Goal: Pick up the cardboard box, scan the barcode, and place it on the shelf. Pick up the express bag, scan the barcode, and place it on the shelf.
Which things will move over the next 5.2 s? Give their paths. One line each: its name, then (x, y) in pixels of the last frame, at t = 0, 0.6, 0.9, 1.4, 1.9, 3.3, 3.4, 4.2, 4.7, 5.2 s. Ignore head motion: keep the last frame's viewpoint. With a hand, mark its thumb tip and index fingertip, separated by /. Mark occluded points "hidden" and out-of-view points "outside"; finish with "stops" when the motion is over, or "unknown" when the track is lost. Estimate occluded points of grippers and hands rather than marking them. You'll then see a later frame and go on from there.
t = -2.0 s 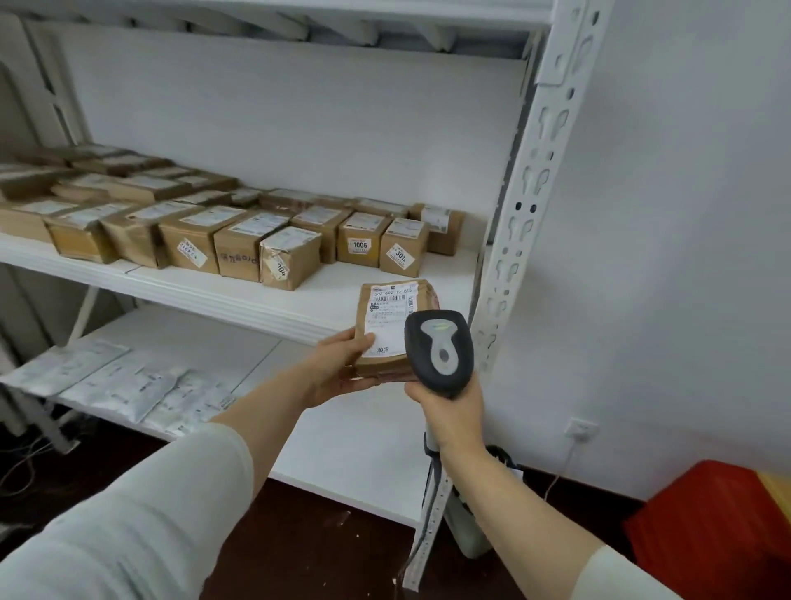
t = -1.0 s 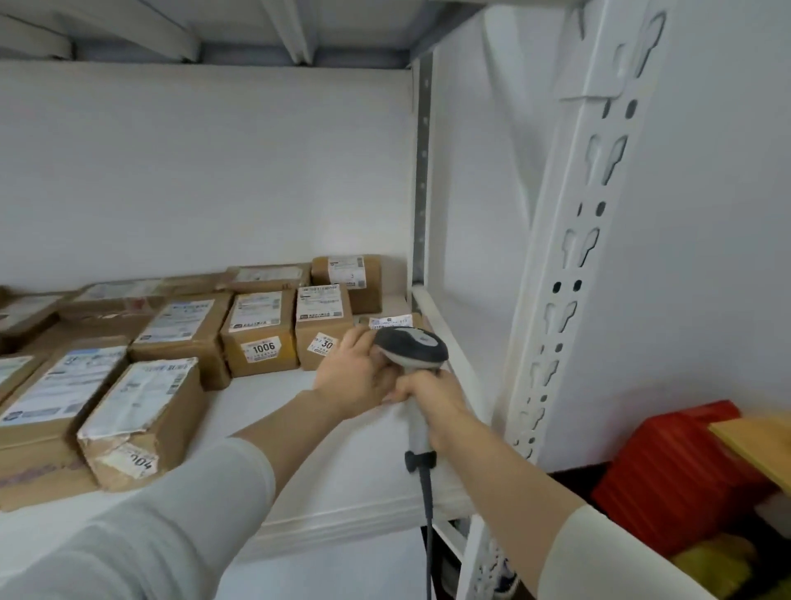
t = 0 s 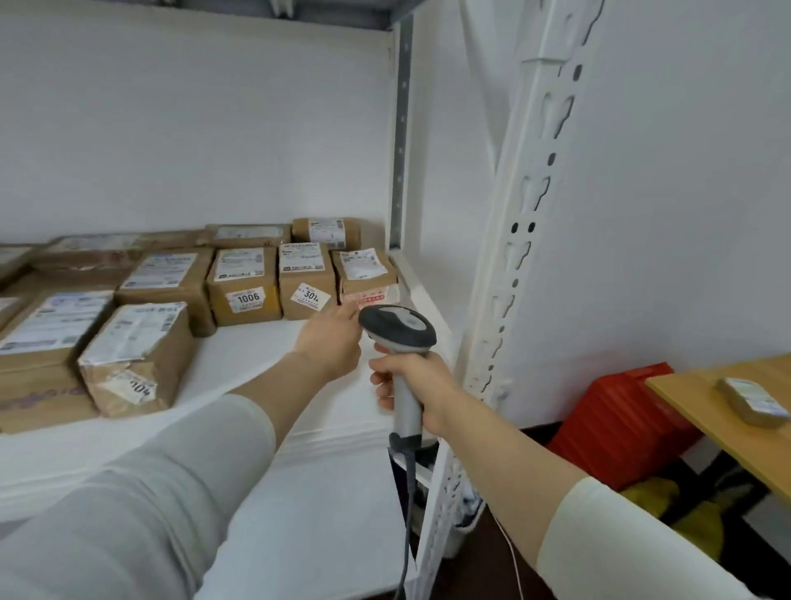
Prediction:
handheld barcode scanner: (400, 349) outside outside outside outside outside outside outside outside (774, 588)
left hand: (353, 334)/(360, 311) (649, 591)/(624, 571) outside outside outside outside outside outside outside outside
right hand: (370, 369)/(371, 361) outside outside outside outside outside outside outside outside outside

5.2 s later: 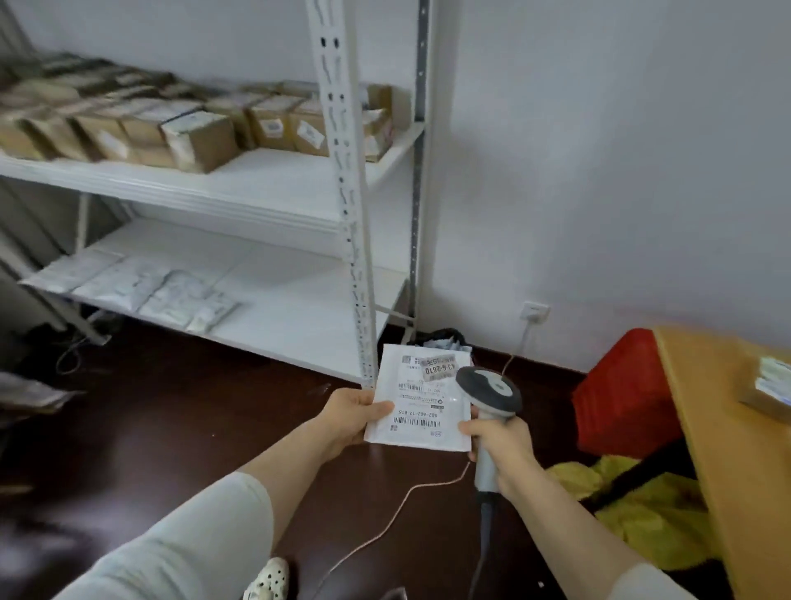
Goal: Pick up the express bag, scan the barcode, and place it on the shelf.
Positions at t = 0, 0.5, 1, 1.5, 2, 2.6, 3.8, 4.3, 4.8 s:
handheld barcode scanner: (488, 406) (239, 333) (230, 302) (242, 310) (238, 308) (291, 353) hidden hidden hidden
flat white express bag with grey sticker: (421, 397) (224, 347) (225, 327) (243, 328) stops
left hand: (391, 410)/(394, 412) (111, 351)/(113, 360) (129, 323)/(126, 322) (176, 320)/(178, 322) (179, 316)/(181, 317) (260, 340)/(268, 338) outside unknown
right hand: (458, 433)/(463, 419) (217, 358)/(225, 350) (217, 321)/(218, 315) (230, 325)/(233, 323) (226, 324)/(227, 320) (269, 366)/(267, 365) unknown

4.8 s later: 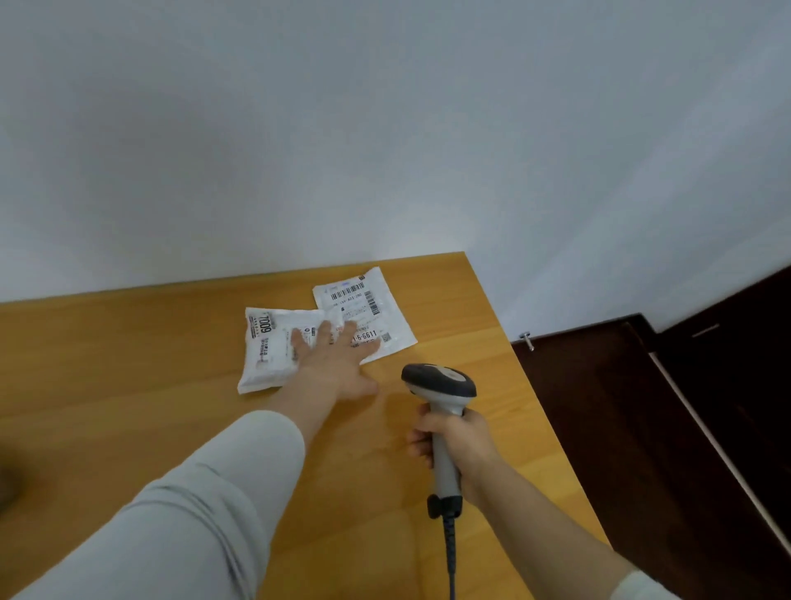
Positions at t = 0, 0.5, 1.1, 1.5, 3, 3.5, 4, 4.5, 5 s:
handheld barcode scanner: (441, 402) (455, 465) (497, 510) (482, 547) hidden hidden hidden hidden hidden
white express bag labelled 11-6-6611: (366, 312) (376, 485) (422, 559) (312, 575) outside outside hidden hidden hidden
white express bag labelled 7009: (287, 346) (263, 581) outside outside outside outside outside hidden hidden
left hand: (377, 384)/(377, 335) outside/(391, 519) (405, 597)/(312, 557) outside outside outside unknown
right hand: (415, 432)/(417, 421) (429, 499)/(442, 483) (478, 575)/(479, 550) outside/(438, 572) unknown

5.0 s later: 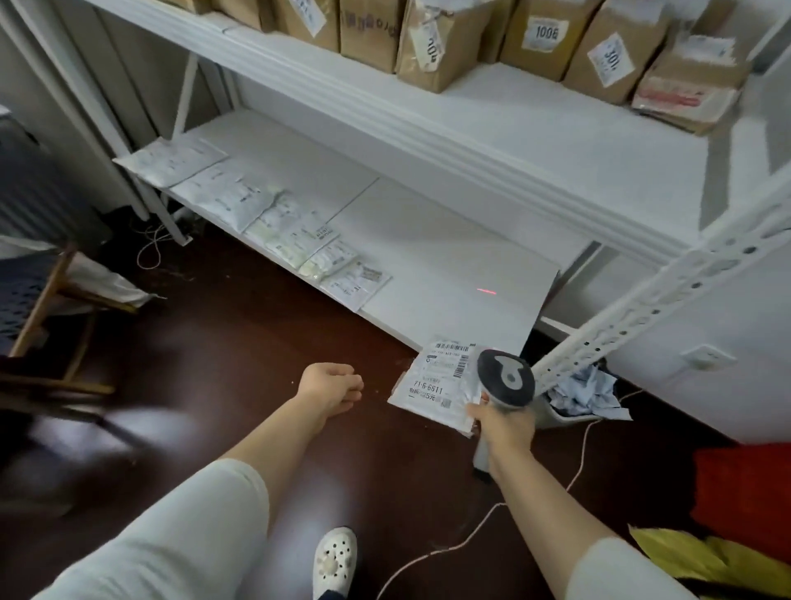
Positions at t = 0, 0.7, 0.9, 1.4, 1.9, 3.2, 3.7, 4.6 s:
handheld barcode scanner: (504, 390) (430, 311) (421, 304) (442, 315) (611, 466) hidden hidden hidden
white express bag labelled 11-6-6611: (439, 384) (403, 319) (394, 305) stops
left hand: (360, 381)/(353, 373) (347, 323)/(348, 317) (348, 336)/(347, 329) (376, 323)/(377, 316) (522, 408)/(540, 408) outside outside outside
right hand: (467, 411)/(485, 406) (409, 324)/(415, 318) (401, 317)/(407, 316) (420, 325)/(427, 325) (570, 465)/(576, 465) unknown

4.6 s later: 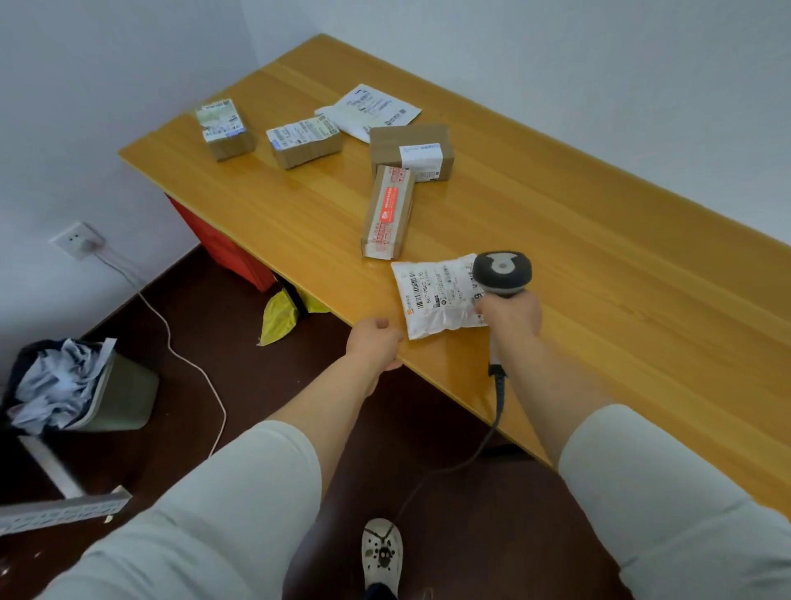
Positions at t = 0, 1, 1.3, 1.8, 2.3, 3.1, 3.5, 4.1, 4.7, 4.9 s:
handheld barcode scanner: (502, 285) (289, 261) (9, 251) outside outside outside outside outside outside outside
white express bag labelled 7009: (439, 296) (191, 262) outside outside outside outside outside outside outside outside
left hand: (399, 332)/(381, 322) (164, 305)/(153, 285) outside outside outside outside outside outside outside outside
right hand: (479, 306)/(486, 300) (241, 294)/(252, 277) outside outside outside outside outside outside outside outside

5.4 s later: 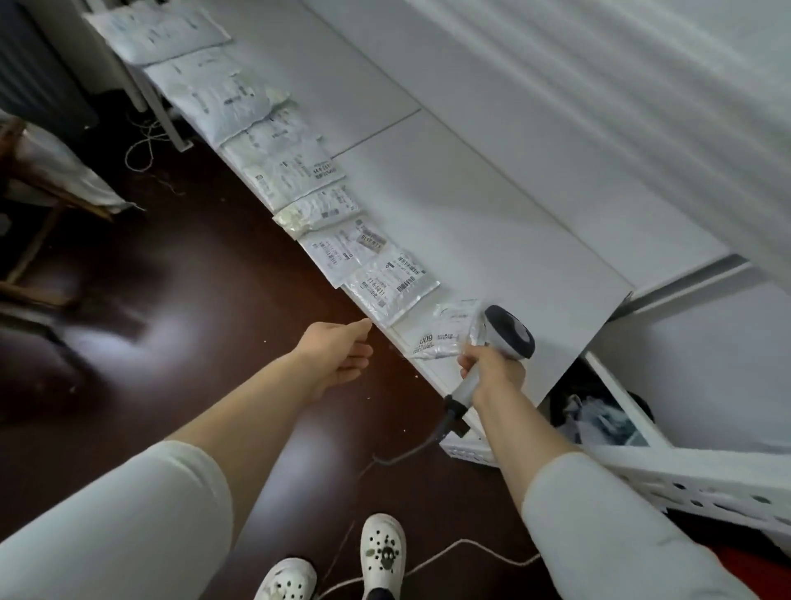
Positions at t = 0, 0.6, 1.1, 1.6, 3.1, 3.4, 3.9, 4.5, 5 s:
handheld barcode scanner: (499, 344) (459, 355) (541, 514) hidden hidden hidden hidden hidden hidden
left hand: (372, 322)/(369, 340) (371, 336)/(369, 351) (462, 451)/(452, 455) unknown
right hand: (459, 350)/(469, 353) (425, 357)/(436, 365) (483, 519)/(480, 520) unknown

